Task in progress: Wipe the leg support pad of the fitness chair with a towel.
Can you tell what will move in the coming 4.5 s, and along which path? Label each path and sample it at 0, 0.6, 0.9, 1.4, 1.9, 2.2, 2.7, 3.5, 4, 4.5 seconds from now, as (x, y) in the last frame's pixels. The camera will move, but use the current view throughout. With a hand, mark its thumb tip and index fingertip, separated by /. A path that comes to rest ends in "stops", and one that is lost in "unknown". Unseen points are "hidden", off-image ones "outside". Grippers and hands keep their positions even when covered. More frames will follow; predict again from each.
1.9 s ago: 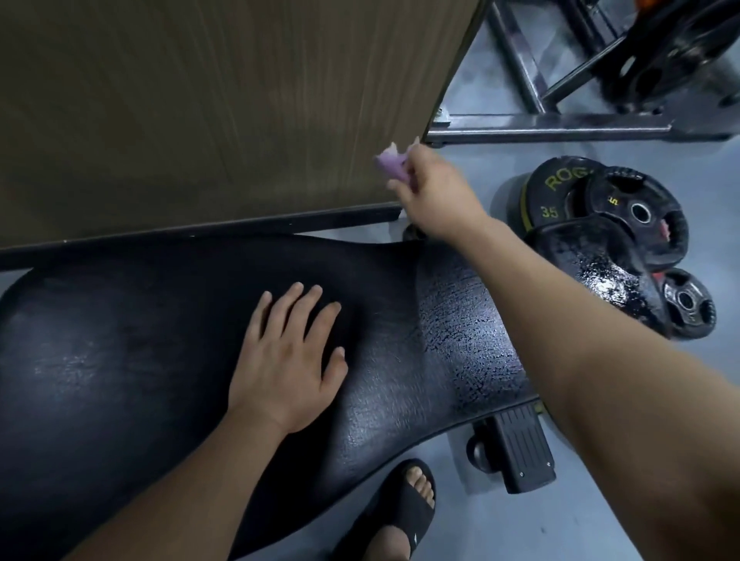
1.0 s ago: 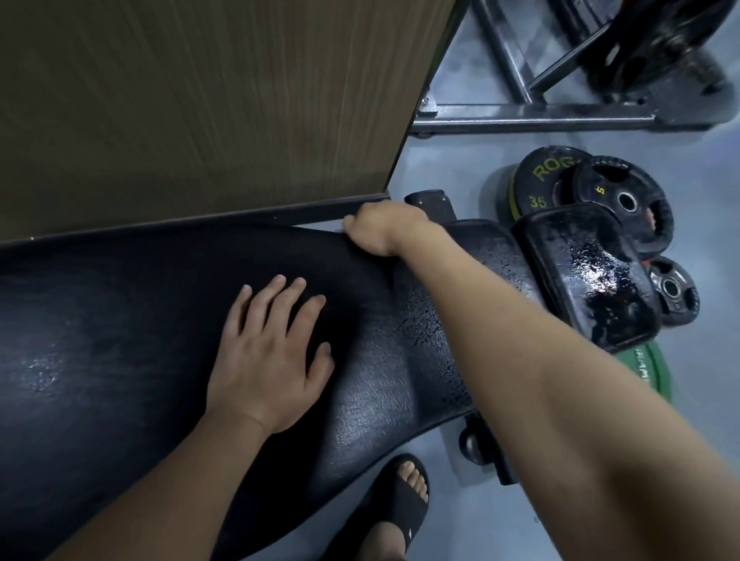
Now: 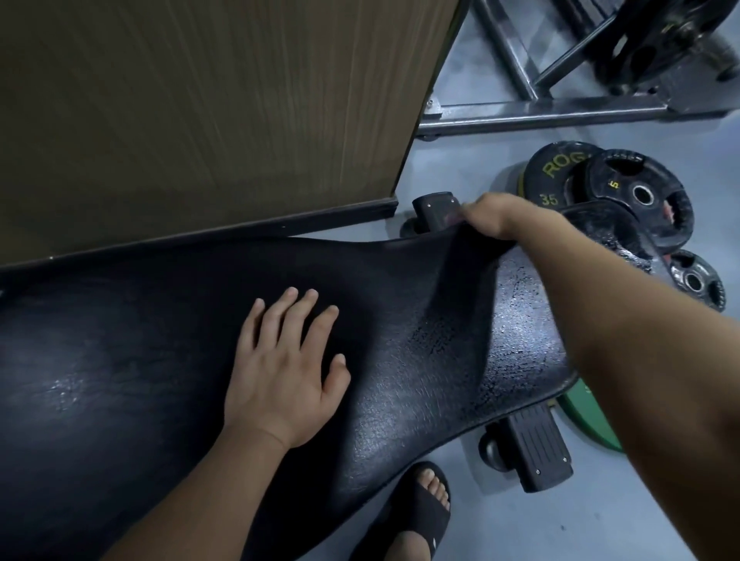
purple cloth: hidden (450, 213) (440, 233) (440, 241) (436, 247) (492, 244) (489, 257) (406, 297) (423, 288) (463, 261)
right hand: (455, 209)/(470, 215) (454, 203)/(461, 222) (445, 233)/(456, 211) (444, 238)/(453, 214) (420, 248)/(431, 218) (493, 246)/(508, 221) (477, 261)/(488, 234) (400, 325)/(408, 280) (414, 311)/(425, 270) (453, 272)/(461, 239)

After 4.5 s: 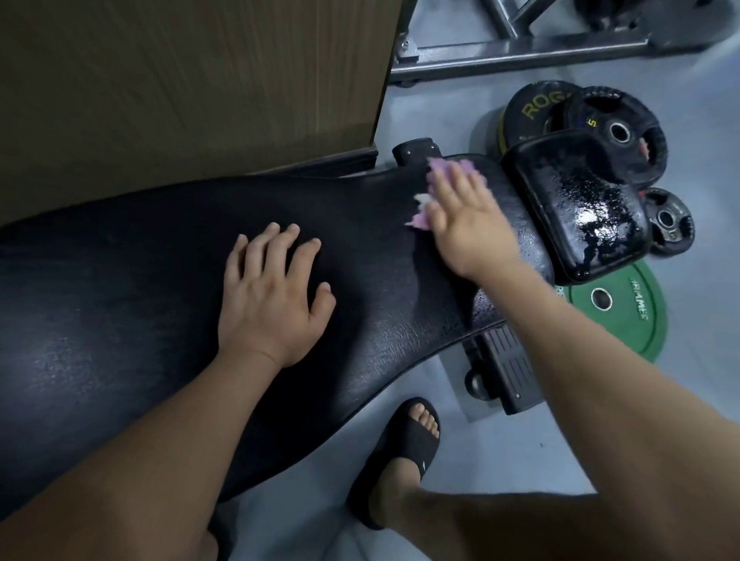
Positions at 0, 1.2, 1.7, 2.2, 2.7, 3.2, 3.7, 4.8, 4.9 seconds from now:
purple cloth: (442, 190) (417, 318) (459, 303) (493, 282) (510, 269) (481, 280) (465, 250) (428, 168) (429, 167)
left hand: (321, 281)/(307, 242) (357, 312)/(345, 272) (364, 315)/(343, 275) (368, 317)/(344, 276) (365, 316)/(343, 275) stops
right hand: (433, 200)/(440, 169) (410, 349)/(412, 306) (453, 335)/(457, 292) (486, 301)/(502, 265) (498, 284)/(519, 255) (480, 301)/(488, 259) (462, 270)/(470, 228) (436, 149)/(443, 161) (437, 148)/(442, 148)

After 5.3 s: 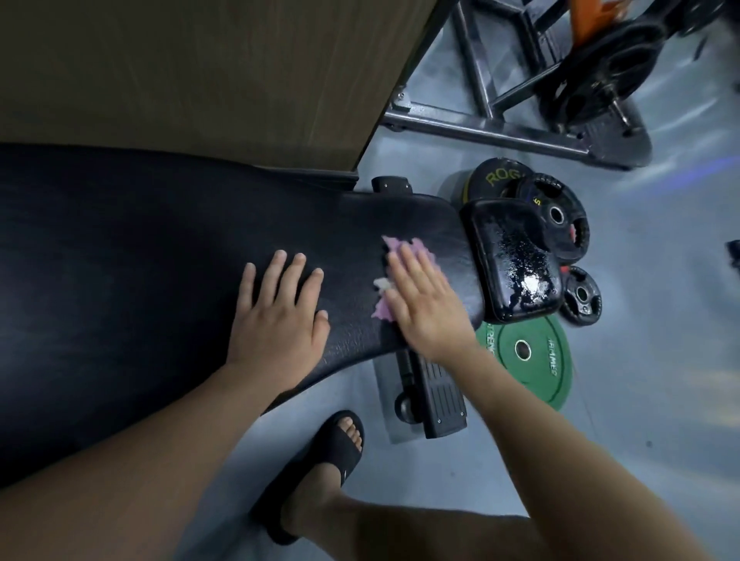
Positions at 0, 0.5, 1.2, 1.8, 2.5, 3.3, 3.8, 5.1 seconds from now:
purple cloth: (397, 271) (281, 269) (234, 214) (368, 242) (375, 243) (75, 322) outside (390, 426)
left hand: (318, 309)/(312, 273) (149, 311)/(138, 264) (86, 311)/(88, 268) (61, 358)/(58, 308) (65, 351)/(72, 300) outside outside (229, 418)/(244, 399)
right hand: (393, 287)/(400, 252) (268, 294)/(277, 252) (224, 235)/(235, 197) (349, 260)/(361, 251) (358, 257)/(375, 250) (65, 363)/(64, 310) outside (414, 400)/(403, 395)

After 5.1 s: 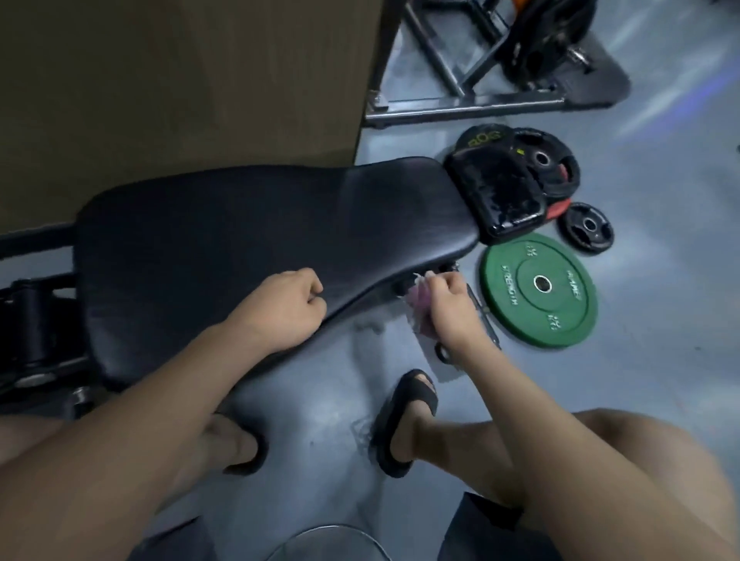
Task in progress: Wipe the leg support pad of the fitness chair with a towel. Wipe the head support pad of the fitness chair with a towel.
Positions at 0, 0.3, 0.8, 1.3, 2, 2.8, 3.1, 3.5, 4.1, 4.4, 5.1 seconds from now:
purple cloth: (421, 301) (467, 281) (479, 235) (479, 231) (472, 252) (404, 222) (374, 227) (356, 243) (354, 254) stops
light grey cloth: outside outside outside outside outside outside outside outside outside (59, 285) (468, 251)
left hand: (314, 294)/(320, 290) (393, 265)/(400, 264) (411, 262)/(418, 229) (410, 262)/(416, 230) (412, 260)/(417, 228) (298, 259)/(296, 271) (256, 271)/(258, 284) (209, 282)/(214, 282) outside outside (511, 250)/(514, 252)
right hand: (432, 273)/(426, 281) (488, 277)/(492, 267) (493, 235)/(482, 230) (485, 224)/(476, 224) (478, 247)/(475, 256) (409, 243)/(405, 239) (381, 249)/(380, 232) (342, 274)/(349, 262) outside (62, 285)/(42, 283) (553, 260)/(548, 254)

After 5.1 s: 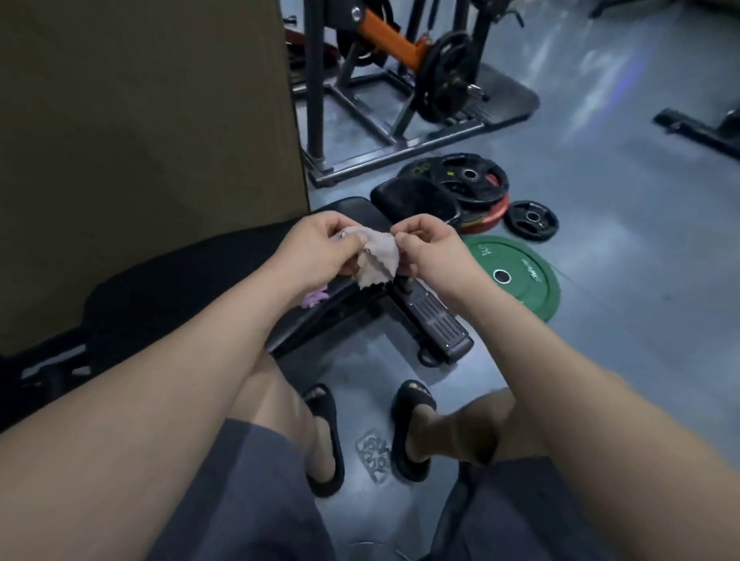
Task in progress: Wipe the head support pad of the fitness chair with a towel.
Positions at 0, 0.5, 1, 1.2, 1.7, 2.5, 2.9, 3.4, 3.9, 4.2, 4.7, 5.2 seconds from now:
light grey cloth: (373, 254) (446, 249) (442, 233) (449, 237) (423, 228) (441, 217) (432, 223) (446, 206) stops
left hand: (361, 238)/(365, 239) (430, 217)/(427, 249) (439, 217)/(453, 222) (427, 215)/(436, 225) (412, 236)/(410, 223) (410, 243)/(399, 217) (406, 224)/(395, 220) (400, 229)/(393, 223) stops
right hand: (400, 238)/(394, 235) (469, 238)/(463, 238) (440, 225)/(443, 223) (449, 231)/(450, 227) (428, 225)/(424, 225) (443, 208)/(448, 212) (432, 226)/(429, 221) (444, 200)/(452, 201) (449, 194)/(459, 199) (446, 204)/(456, 207) (450, 200)/(460, 202) (451, 206)/(449, 198)

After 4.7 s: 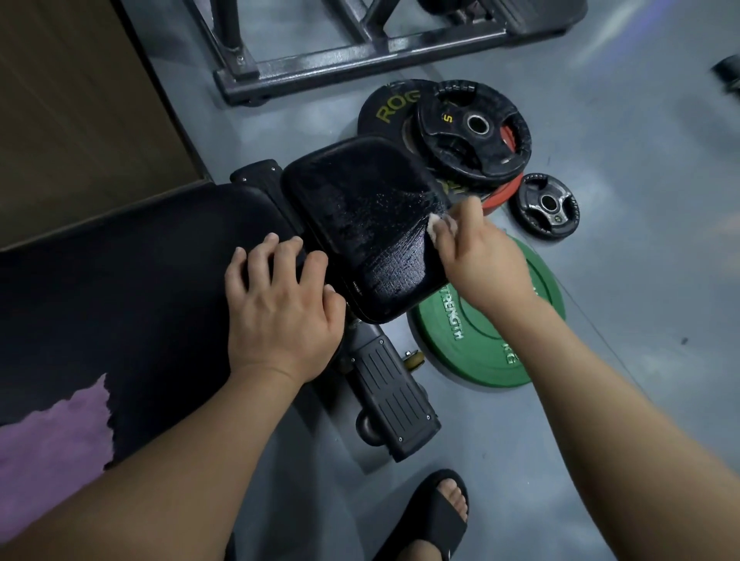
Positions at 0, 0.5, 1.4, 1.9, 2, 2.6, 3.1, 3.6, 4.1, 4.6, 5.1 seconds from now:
light grey cloth: (438, 227) (437, 220) (385, 182) (354, 218) (373, 198) (365, 205) (393, 233) (416, 224) (358, 259) (345, 236) (336, 235)
left hand: (322, 286)/(313, 267) (320, 287)/(312, 268) (321, 286)/(313, 268) (319, 286)/(311, 269) (320, 287)/(312, 269) (321, 286)/(313, 270) (320, 285)/(310, 270) (322, 287)/(314, 271) (322, 287)/(311, 264) (314, 296)/(290, 256) (312, 300)/(291, 268)
right hand: (440, 218)/(460, 220) (441, 231)/(438, 209) (390, 187)/(402, 188) (355, 228)/(363, 227) (376, 202)/(379, 195) (366, 209)/(372, 210) (396, 244)/(398, 231) (414, 207)/(416, 187) (365, 255)/(357, 242) (350, 232)/(338, 223) (340, 251)/(318, 244)

